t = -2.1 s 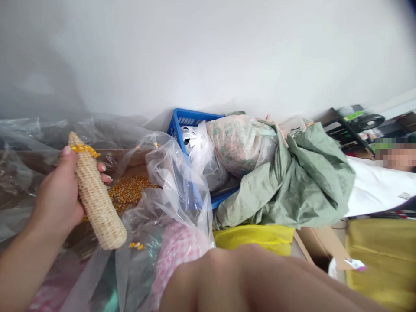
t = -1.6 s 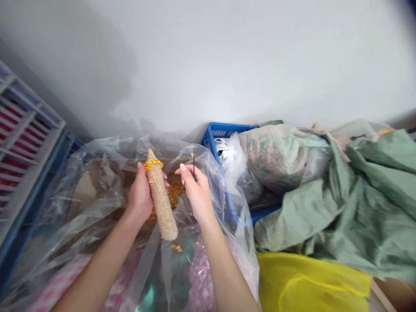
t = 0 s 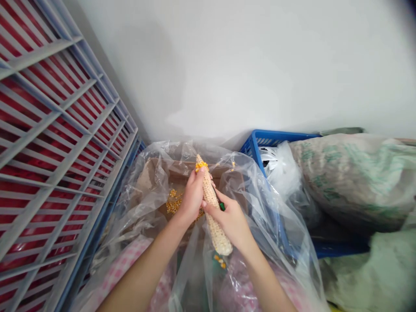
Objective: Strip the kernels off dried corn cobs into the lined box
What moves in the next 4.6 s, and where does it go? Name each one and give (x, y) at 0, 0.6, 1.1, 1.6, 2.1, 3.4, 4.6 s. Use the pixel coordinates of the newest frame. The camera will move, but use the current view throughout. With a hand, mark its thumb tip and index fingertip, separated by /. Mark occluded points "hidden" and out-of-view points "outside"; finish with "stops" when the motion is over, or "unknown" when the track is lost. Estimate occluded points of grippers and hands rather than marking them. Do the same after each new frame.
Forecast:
pale, mostly stripped corn cob: (212, 207) (210, 209) (211, 206) (212, 204) (209, 203) (208, 201) (204, 200)
small green-handled screwdriver: (221, 205) (219, 206) (220, 205) (220, 204) (217, 204) (214, 205) (211, 206)
left hand: (206, 168)/(207, 173) (195, 164)/(205, 170) (198, 162)/(208, 170) (198, 163)/(207, 169) (198, 162)/(205, 170) (208, 172)/(204, 173) (200, 170)/(196, 169)
right hand: (203, 203)/(203, 186) (200, 204)/(199, 193) (203, 203)/(204, 188) (202, 203)/(203, 188) (201, 204)/(203, 188) (202, 205)/(208, 188) (200, 209)/(207, 209)

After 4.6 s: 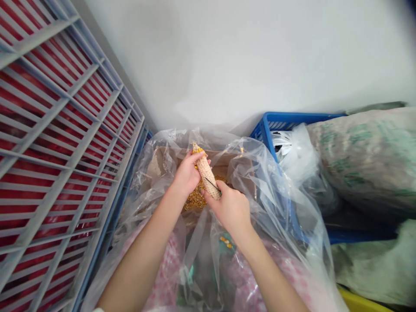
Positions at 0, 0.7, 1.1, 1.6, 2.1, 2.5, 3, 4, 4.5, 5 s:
pale, mostly stripped corn cob: (211, 184) (213, 185) (216, 184) (214, 184) (208, 186) (208, 187) (210, 186) (210, 185) (210, 188) (219, 208)
small green-handled screwdriver: (217, 190) (218, 189) (221, 189) (220, 190) (214, 193) (214, 194) (215, 193) (216, 192) (217, 195) (218, 203)
left hand: (205, 154)/(202, 153) (209, 154)/(206, 153) (211, 158)/(208, 154) (207, 152)/(206, 153) (206, 153)/(202, 156) (206, 153)/(202, 158) (211, 163)/(202, 155) (202, 152)/(203, 155) (200, 155)/(204, 160) unknown
right hand: (206, 192)/(214, 193) (211, 192)/(218, 192) (213, 192)/(219, 192) (212, 192)/(218, 193) (209, 196)/(216, 195) (209, 197)/(216, 196) (209, 195)/(216, 195) (210, 195)/(216, 193) (210, 198)/(217, 197) (215, 209)/(221, 208)

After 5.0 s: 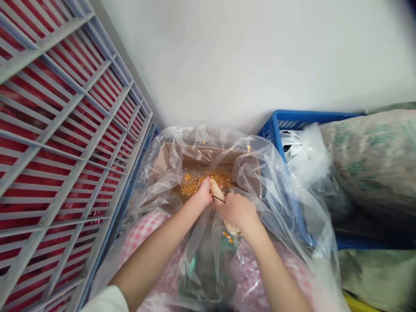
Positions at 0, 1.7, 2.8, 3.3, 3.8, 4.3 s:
pale, mostly stripped corn cob: (222, 205) (234, 189) (218, 182) (221, 185) (239, 187) (238, 185)
small green-handled screwdriver: (222, 200) hidden (224, 189) (228, 193) (242, 189) (242, 190)
clear plastic liner sheet: (209, 208) (209, 208) (209, 208) (209, 208) (216, 203) (212, 199)
right hand: (219, 205)/(225, 205) (226, 182)/(222, 193) (215, 193)/(224, 183) (219, 195)/(227, 193) (237, 191)/(242, 195) (237, 191)/(242, 194)

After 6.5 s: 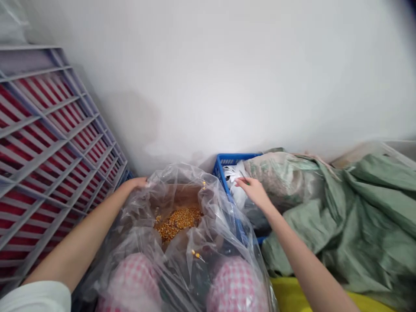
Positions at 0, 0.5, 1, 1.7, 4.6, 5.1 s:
small green-handled screwdriver: (246, 180) (218, 204) (246, 156) (266, 153) (201, 247) hidden
clear plastic liner sheet: hidden (175, 233) (185, 222) (190, 218) (189, 233) (189, 230)
right hand: (238, 181)/(236, 183) (209, 195)/(212, 194) (247, 160)/(251, 158) (260, 160)/(261, 158) (197, 251)/(200, 246) unknown

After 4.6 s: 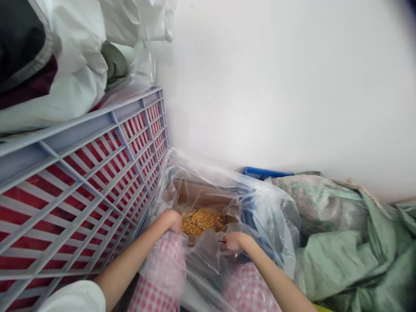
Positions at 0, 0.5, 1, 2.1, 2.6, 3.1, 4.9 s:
small green-handled screwdriver: (224, 242) hidden hidden (234, 284) (229, 304) outside outside
clear plastic liner sheet: (214, 227) (213, 225) (214, 221) (204, 217) stops
left hand: (179, 234)/(180, 233) (206, 210)/(204, 207) (197, 196)/(195, 194) (239, 263)/(239, 278) (235, 281)/(232, 293) (244, 300)/(241, 310) (246, 306)/outside

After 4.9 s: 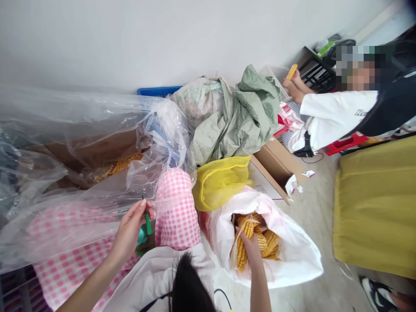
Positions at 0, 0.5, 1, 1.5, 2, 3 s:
small green-handled screwdriver: (148, 220) (148, 221) (173, 213) (191, 199) hidden hidden
full yellow corn cob with husk strips: hidden (286, 245) (275, 236) (240, 221) (241, 218) (273, 240)
left hand: (146, 203)/(151, 207) (148, 203)/(153, 208) (181, 209)/(181, 207) (196, 198)/(207, 202) (202, 190)/(211, 197) (217, 234)/(215, 238)

